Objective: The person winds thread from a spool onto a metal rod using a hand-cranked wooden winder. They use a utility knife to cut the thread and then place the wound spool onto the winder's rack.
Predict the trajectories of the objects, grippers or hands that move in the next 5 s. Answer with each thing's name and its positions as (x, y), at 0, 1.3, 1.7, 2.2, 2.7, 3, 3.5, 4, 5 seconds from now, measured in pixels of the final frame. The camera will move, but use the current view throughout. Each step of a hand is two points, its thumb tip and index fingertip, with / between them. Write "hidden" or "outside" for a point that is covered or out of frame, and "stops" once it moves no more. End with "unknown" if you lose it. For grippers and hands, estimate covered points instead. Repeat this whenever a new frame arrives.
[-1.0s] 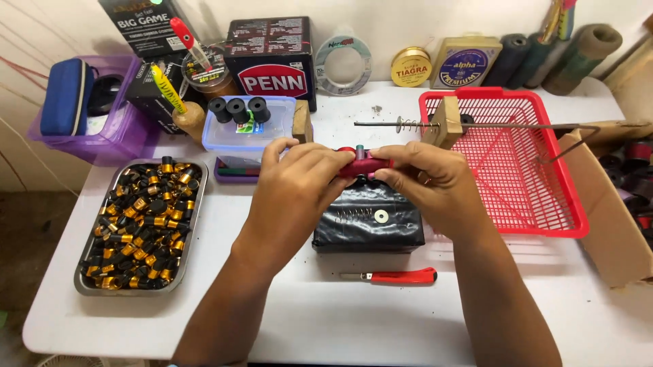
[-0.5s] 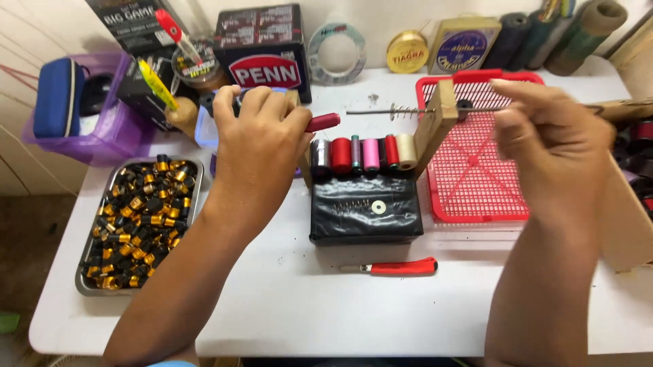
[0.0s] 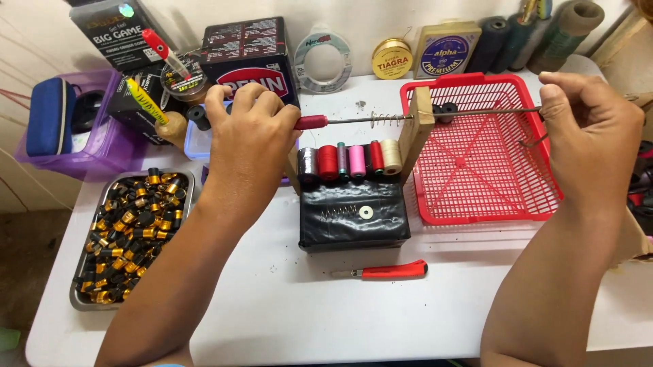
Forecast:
dark red thread spool: (306, 122) (349, 121) stops
metal crank rod: (469, 113) (485, 110) (476, 112) (476, 112) (476, 112) (481, 114) (479, 113) (478, 111) (463, 116)
left hand: (299, 130)/(288, 127) (312, 141)/(307, 121) (355, 157)/(346, 143) (355, 163)/(354, 166) (328, 159)/(311, 113) (339, 159)/(325, 114) (347, 163)/(326, 114) (350, 166)/(326, 114) (305, 161)/(272, 102)
right hand: (548, 85)/(547, 78) (571, 90)/(566, 78) (367, 129)/(374, 112) (360, 116)/(365, 114) (516, 95)/(514, 55) (591, 91)/(578, 101) (571, 81)/(550, 115) (567, 81)/(548, 117) (593, 77)/(566, 101)

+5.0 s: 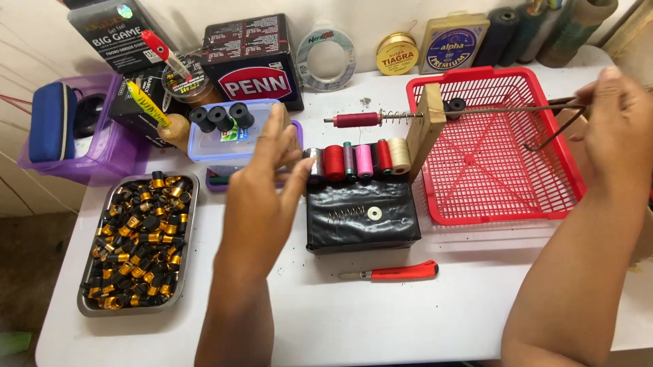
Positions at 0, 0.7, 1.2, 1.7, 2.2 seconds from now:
small white washer: (374, 213) (374, 213) (371, 211) (379, 207) (388, 203)
left hand: (312, 164)/(277, 104) (345, 216)/(346, 206) (354, 223)/(351, 199) stops
right hand: (611, 69)/(581, 94) (395, 215)/(390, 204) (373, 219)/(377, 209) (384, 202)/(380, 196) (390, 202)/(391, 202)

